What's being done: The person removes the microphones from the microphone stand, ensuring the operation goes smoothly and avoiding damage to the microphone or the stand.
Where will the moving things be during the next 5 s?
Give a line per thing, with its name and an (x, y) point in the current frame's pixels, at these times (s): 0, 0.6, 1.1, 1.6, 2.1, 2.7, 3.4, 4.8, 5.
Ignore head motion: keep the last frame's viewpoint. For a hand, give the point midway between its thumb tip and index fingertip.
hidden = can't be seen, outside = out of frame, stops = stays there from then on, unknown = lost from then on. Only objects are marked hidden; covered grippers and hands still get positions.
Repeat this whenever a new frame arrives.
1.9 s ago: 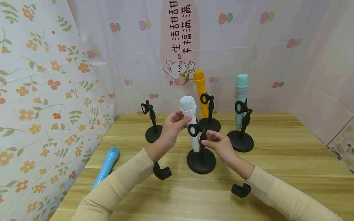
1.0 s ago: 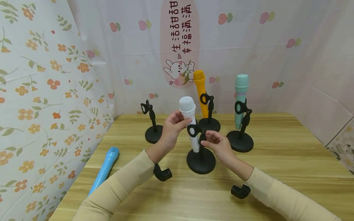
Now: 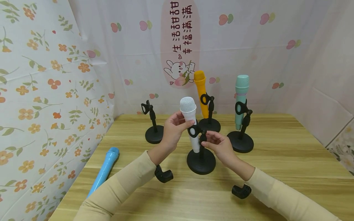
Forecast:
white microphone: (192, 123) (192, 123) (192, 123) (192, 123) (191, 121) (189, 118) (187, 115) (184, 112) (183, 112)
left hand: (193, 117) (193, 117) (192, 116) (192, 116) (192, 114) (189, 111) (186, 107) (181, 104) (180, 103)

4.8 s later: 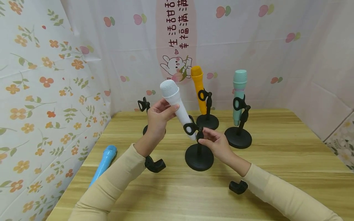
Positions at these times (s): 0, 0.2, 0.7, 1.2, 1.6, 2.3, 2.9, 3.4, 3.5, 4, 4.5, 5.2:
white microphone: (181, 110) (180, 109) (178, 109) (177, 109) (175, 109) (171, 109) (166, 111) (167, 115) (167, 116) (167, 123) (166, 130) (163, 139)
black microphone stand: (199, 147) (199, 146) (200, 147) (199, 147) (199, 146) (199, 146) (199, 146) (199, 146) (199, 146) (199, 146) (199, 145) (199, 139)
left hand: (177, 101) (176, 101) (174, 100) (172, 101) (170, 101) (165, 102) (161, 104) (162, 107) (162, 108) (163, 113) (164, 117) (162, 124)
right hand: (202, 136) (202, 136) (202, 136) (202, 136) (201, 136) (202, 136) (202, 135) (203, 135) (203, 135) (202, 135) (203, 134) (203, 126)

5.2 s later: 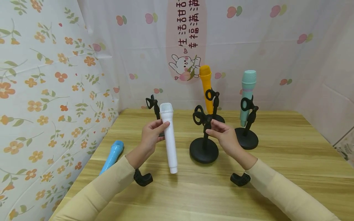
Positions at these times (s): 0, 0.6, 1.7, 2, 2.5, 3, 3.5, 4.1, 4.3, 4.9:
white microphone: (170, 137) (165, 145) (150, 156) (146, 161) (140, 165) (137, 169) (135, 171) (134, 172) stops
black microphone stand: (205, 138) (201, 131) (193, 120) (190, 118) (188, 116) (187, 115) (186, 114) (184, 114) stops
left hand: (170, 122) (167, 128) (154, 139) (150, 143) (146, 147) (143, 152) (141, 154) (139, 154) stops
right hand: (210, 125) (207, 117) (198, 106) (194, 104) (191, 101) (190, 99) (188, 99) (187, 99) stops

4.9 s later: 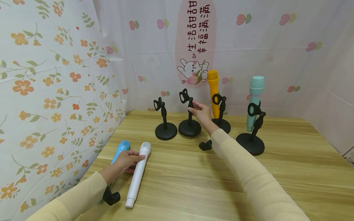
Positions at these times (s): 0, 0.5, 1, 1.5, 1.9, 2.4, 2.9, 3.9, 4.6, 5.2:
left hand: (144, 156) (143, 156) (142, 156) (143, 156) (143, 156) (144, 157) (143, 156) (140, 148) (144, 137) (161, 128)
right hand: (192, 104) (192, 105) (191, 106) (190, 107) (191, 107) (191, 107) (191, 107) (196, 106) (199, 109) (208, 109)

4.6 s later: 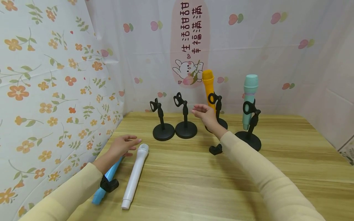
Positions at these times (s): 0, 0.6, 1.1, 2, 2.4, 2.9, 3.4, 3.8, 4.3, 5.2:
left hand: (141, 138) (158, 128) (173, 121) (196, 107) (203, 99) (208, 91) (211, 86) stops
right hand: (195, 109) (204, 109) (214, 110) (223, 110) (224, 108) (223, 105) (221, 103) stops

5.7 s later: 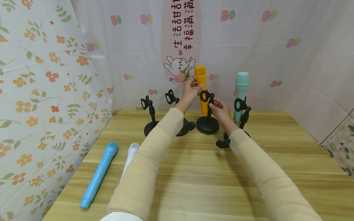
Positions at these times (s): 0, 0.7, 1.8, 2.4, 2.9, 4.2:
yellow microphone: (202, 90) (200, 91) (200, 98) (201, 105) (202, 110) (200, 118)
black microphone stand: (209, 115) (207, 117) (208, 126) (209, 133) (209, 138) (208, 145)
left hand: (202, 81) (200, 82) (200, 88) (201, 96) (201, 101) (200, 110)
right hand: (213, 100) (211, 103) (212, 112) (213, 119) (214, 125) (212, 133)

